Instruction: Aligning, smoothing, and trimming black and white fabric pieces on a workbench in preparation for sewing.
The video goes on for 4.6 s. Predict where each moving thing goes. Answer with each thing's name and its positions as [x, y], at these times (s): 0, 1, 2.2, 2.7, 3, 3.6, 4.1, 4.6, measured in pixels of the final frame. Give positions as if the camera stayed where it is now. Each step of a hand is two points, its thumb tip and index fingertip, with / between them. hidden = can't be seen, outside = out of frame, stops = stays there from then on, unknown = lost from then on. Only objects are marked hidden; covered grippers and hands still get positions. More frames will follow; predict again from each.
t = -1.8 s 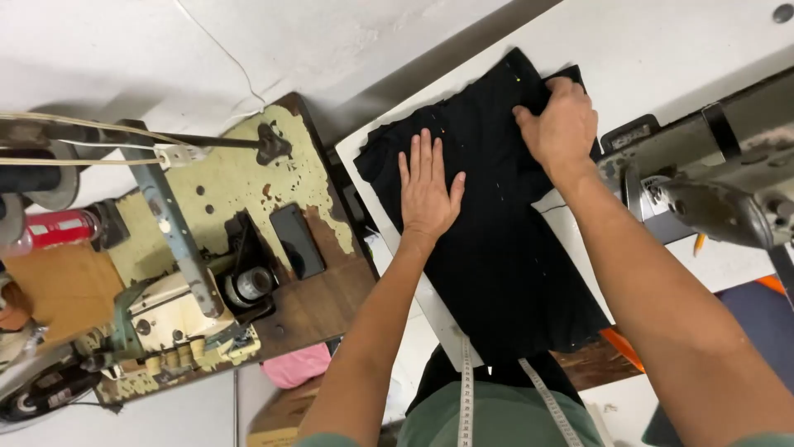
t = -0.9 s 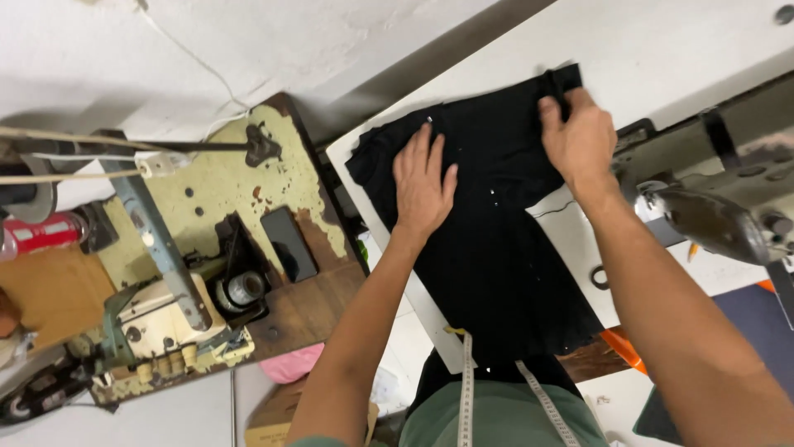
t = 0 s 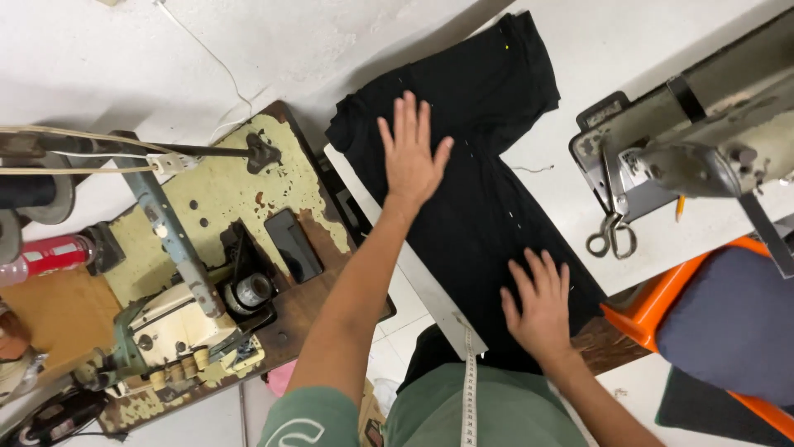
black T-shirt: [465, 192] [483, 224] [467, 187] [488, 192] [485, 193] [486, 202] [494, 204] [492, 215]
left hand: [450, 138]/[424, 102] [483, 354]/[481, 357] [515, 365]/[506, 349] [412, 136]/[394, 108] [389, 131]/[398, 124] [401, 113]/[396, 102] [399, 117]/[393, 103] [452, 150]/[444, 108]
right hand: [504, 290]/[511, 263] [567, 302]/[582, 286] [584, 311]/[600, 304] [489, 301]/[498, 277] [580, 307]/[568, 296] [590, 325]/[587, 326] [598, 338]/[591, 334] [590, 334]/[583, 337]

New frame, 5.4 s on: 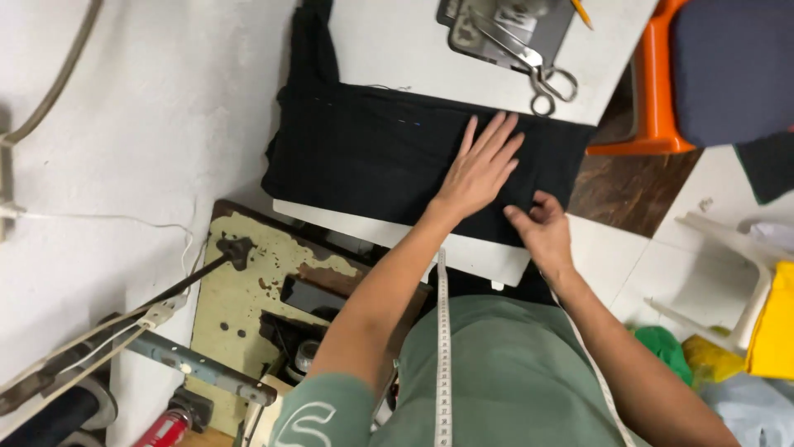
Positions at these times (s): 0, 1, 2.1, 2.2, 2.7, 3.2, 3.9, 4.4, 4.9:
metal tailor's scissors: [533, 65] [526, 62] [523, 297] [522, 293] [524, 293] [528, 275] [537, 236] [544, 221] [552, 202]
left hand: [516, 161]/[524, 134] [501, 193]/[497, 156] [522, 203]/[522, 167] [524, 203]/[524, 166] stops
right hand: [506, 208]/[528, 196] [550, 102]/[555, 74] [507, 324]/[520, 346] [505, 319]/[522, 339] [505, 317]/[517, 343] [506, 297]/[520, 320] [514, 257]/[525, 282] [523, 240]/[532, 263] [529, 218]/[540, 246]

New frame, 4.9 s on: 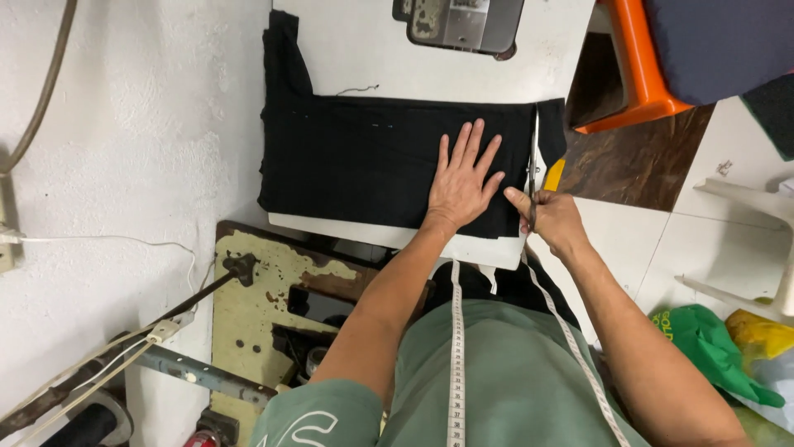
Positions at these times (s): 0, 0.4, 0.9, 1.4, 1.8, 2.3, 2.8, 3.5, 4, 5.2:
black T-shirt: [385, 159] [385, 159] [376, 152] [379, 176] [380, 169] [381, 171] [378, 167] [369, 163] [381, 174] [399, 184]
metal tailor's scissors: [533, 171] [540, 169] [595, 129] [546, 80] [509, 80] [487, 75] [491, 76] [484, 74] stops
left hand: [504, 173]/[501, 136] [504, 173]/[501, 135] [466, 154]/[428, 137] [518, 190]/[478, 172] [517, 201]/[490, 183] [374, 84]/[347, 65] [385, 83]/[367, 68] [394, 67]/[363, 60] [362, 120]/[339, 116] [482, 237]/[471, 241]
right hand: [508, 189]/[525, 216] [512, 188]/[533, 212] [582, 174]/[611, 182] [558, 121]/[592, 104] [540, 113]/[543, 90] [507, 113]/[506, 87] [501, 103]/[504, 86] [495, 98]/[498, 84] [506, 148]/[492, 131] [537, 198]/[553, 238]

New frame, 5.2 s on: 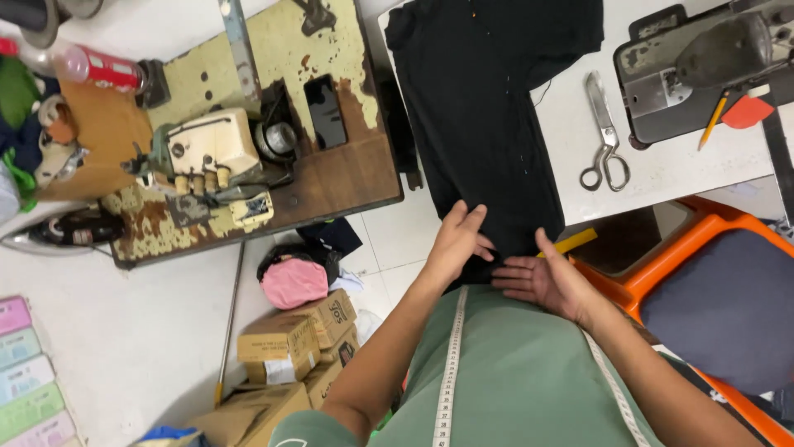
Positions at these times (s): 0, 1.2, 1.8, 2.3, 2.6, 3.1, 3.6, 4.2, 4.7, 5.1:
black T-shirt: [484, 118] [497, 91] [500, 154] [574, 314] outside outside outside stops
white T-shirt: hidden hidden outside outside outside outside outside outside [523, 309] [493, 138]
left hand: [481, 206]/[465, 205] outside [479, 101]/[462, 72] [549, 323]/[551, 306] outside [484, 341]/[488, 328] [496, 349]/[494, 342] outside [452, 311]/[465, 313] [491, 69]/[526, 24]
right hand: [540, 226]/[505, 262] [771, 235]/[759, 222] [530, 255]/[534, 251] [612, 365]/[590, 348] outside outside outside outside outside/[566, 442] [539, 264]/[538, 248]

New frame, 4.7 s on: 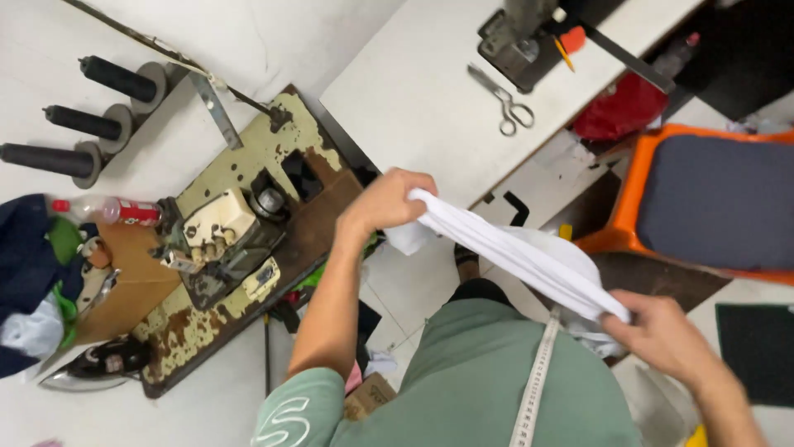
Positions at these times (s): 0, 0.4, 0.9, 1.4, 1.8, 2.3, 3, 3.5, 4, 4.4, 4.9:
metal tailor's scissors: [502, 101] [502, 101] [504, 100] [536, 104] [536, 104] [536, 104] [536, 104] [536, 104] [536, 104] [536, 104] [530, 92]
white T-shirt: [521, 258] [437, 148] [437, 142] [430, 153] [430, 149] [433, 157] [417, 151] [407, 160] [419, 153] [435, 168] [434, 158]
left hand: [421, 208]/[434, 210] [396, 76]/[402, 40] [432, 157]/[415, 139] [395, 124]/[382, 113] [382, 93]/[368, 82] [412, 65]/[414, 75] [410, 76]/[413, 78] [397, 64]/[399, 66] [396, 47]/[400, 49] [417, 69]/[413, 55] [423, 37]/[415, 25]
right hand: [607, 323]/[593, 315] [493, 183]/[491, 180] [494, 108]/[502, 80] [412, 67]/[414, 49] [409, 44]/[413, 41] [410, 52]/[403, 40] [481, 164]/[478, 158] [554, 220]/[551, 214] [433, 72]/[428, 34] [453, 72]/[458, 68] [513, 74]/[514, 56]

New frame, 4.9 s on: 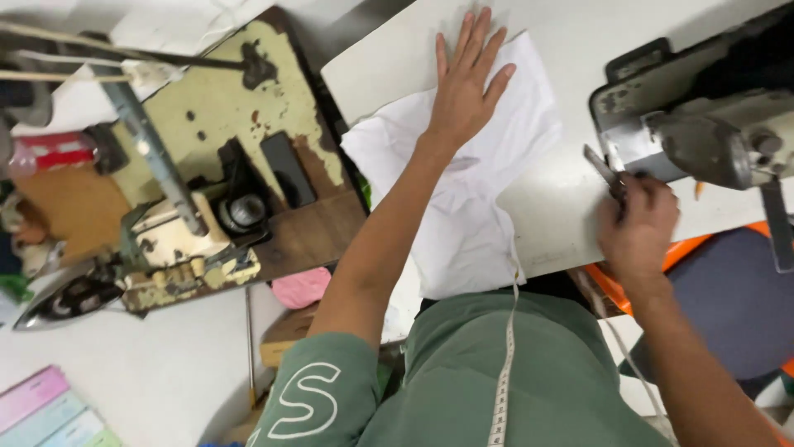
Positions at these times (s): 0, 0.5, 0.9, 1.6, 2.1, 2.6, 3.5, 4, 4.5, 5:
white T-shirt: [459, 174] [442, 177] [441, 168] [457, 173] [460, 174] [461, 171] [464, 167] [451, 175] [434, 173] [436, 168]
left hand: [506, 72]/[501, 36] [412, 198]/[394, 189] [399, 203]/[397, 198] [514, 34]/[512, 48] [516, 60]/[511, 68] [505, 52]/[493, 65] [520, 59]/[520, 60] [522, 52]/[518, 41] [381, 113]/[381, 113] [392, 127]/[389, 137]
right hand: [607, 196]/[624, 174] [621, 196]/[632, 179] [449, 186]/[451, 167] [538, 121]/[531, 128] [511, 148]/[529, 140] [536, 154]/[537, 162] [546, 145]/[550, 145] [541, 126]/[549, 105] [481, 93]/[501, 45] [489, 89]/[510, 36]

